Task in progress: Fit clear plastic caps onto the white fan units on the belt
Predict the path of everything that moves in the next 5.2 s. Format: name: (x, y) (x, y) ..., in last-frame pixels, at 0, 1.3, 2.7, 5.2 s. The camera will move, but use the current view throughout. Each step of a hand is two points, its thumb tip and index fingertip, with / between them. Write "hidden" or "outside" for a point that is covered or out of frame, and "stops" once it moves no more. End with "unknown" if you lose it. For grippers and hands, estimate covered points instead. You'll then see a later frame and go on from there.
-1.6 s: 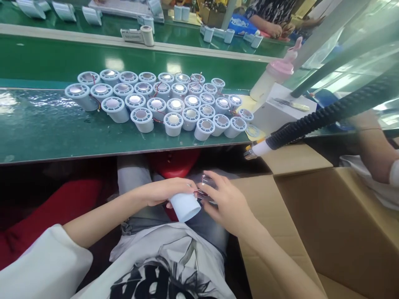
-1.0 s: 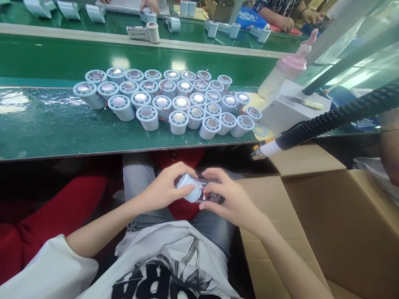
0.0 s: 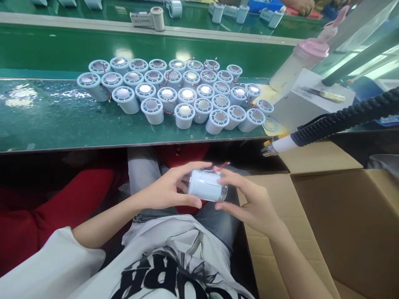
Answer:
pale blue-white fan unit: (205, 185) (208, 192) (209, 192) (164, 45)
clear plastic cap: (210, 186) (214, 193) (211, 192) (164, 44)
pale blue-white fan unit: (153, 110) (153, 110) (153, 110) (168, 168)
left hand: (202, 206)/(211, 166) (196, 217)/(215, 173) (197, 214)/(212, 167) (167, 143)/(179, 160)
right hand: (217, 204)/(218, 183) (226, 181)/(219, 184) (216, 209)/(213, 180) (266, 202)/(256, 193)

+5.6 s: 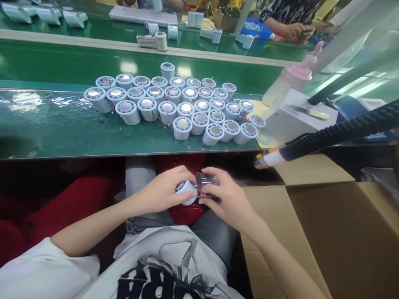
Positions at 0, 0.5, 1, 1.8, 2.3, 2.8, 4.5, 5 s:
pale blue-white fan unit: (186, 193) (198, 193) (198, 193) (200, 198) (202, 202) (204, 194) (273, 208) (250, 198)
clear plastic cap: (208, 184) (203, 195) (204, 195) (206, 199) (207, 203) (209, 196) outside hidden
left hand: (196, 193)/(197, 186) (197, 213)/(208, 181) (198, 215)/(206, 175) (194, 222)/(208, 180) (192, 225)/(210, 182) (195, 214)/(209, 170) (253, 190)/(256, 193) unknown
right hand: (201, 195)/(201, 196) (211, 186)/(214, 198) (210, 211)/(208, 182) (215, 205)/(213, 187) (217, 191)/(211, 192) (221, 182)/(206, 196) outside (305, 211)/(304, 210)

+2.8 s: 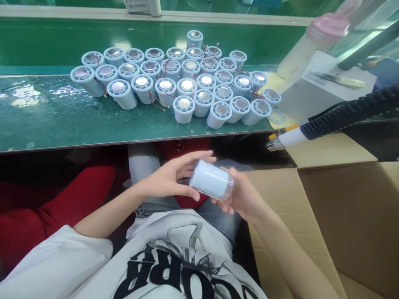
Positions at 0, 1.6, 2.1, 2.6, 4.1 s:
pale blue-white fan unit: (209, 179) (257, 182) (240, 178) (224, 174) (219, 180)
clear plastic cap: (214, 181) outside hidden hidden hidden
clear plastic cap: hidden hidden (315, 206) (359, 217) (224, 182)
left hand: (200, 201)/(214, 154) (262, 173)/(265, 176) unknown
right hand: (227, 166)/(211, 181) outside (312, 192)/(311, 190) (356, 216)/(321, 202) (228, 199)/(228, 179)

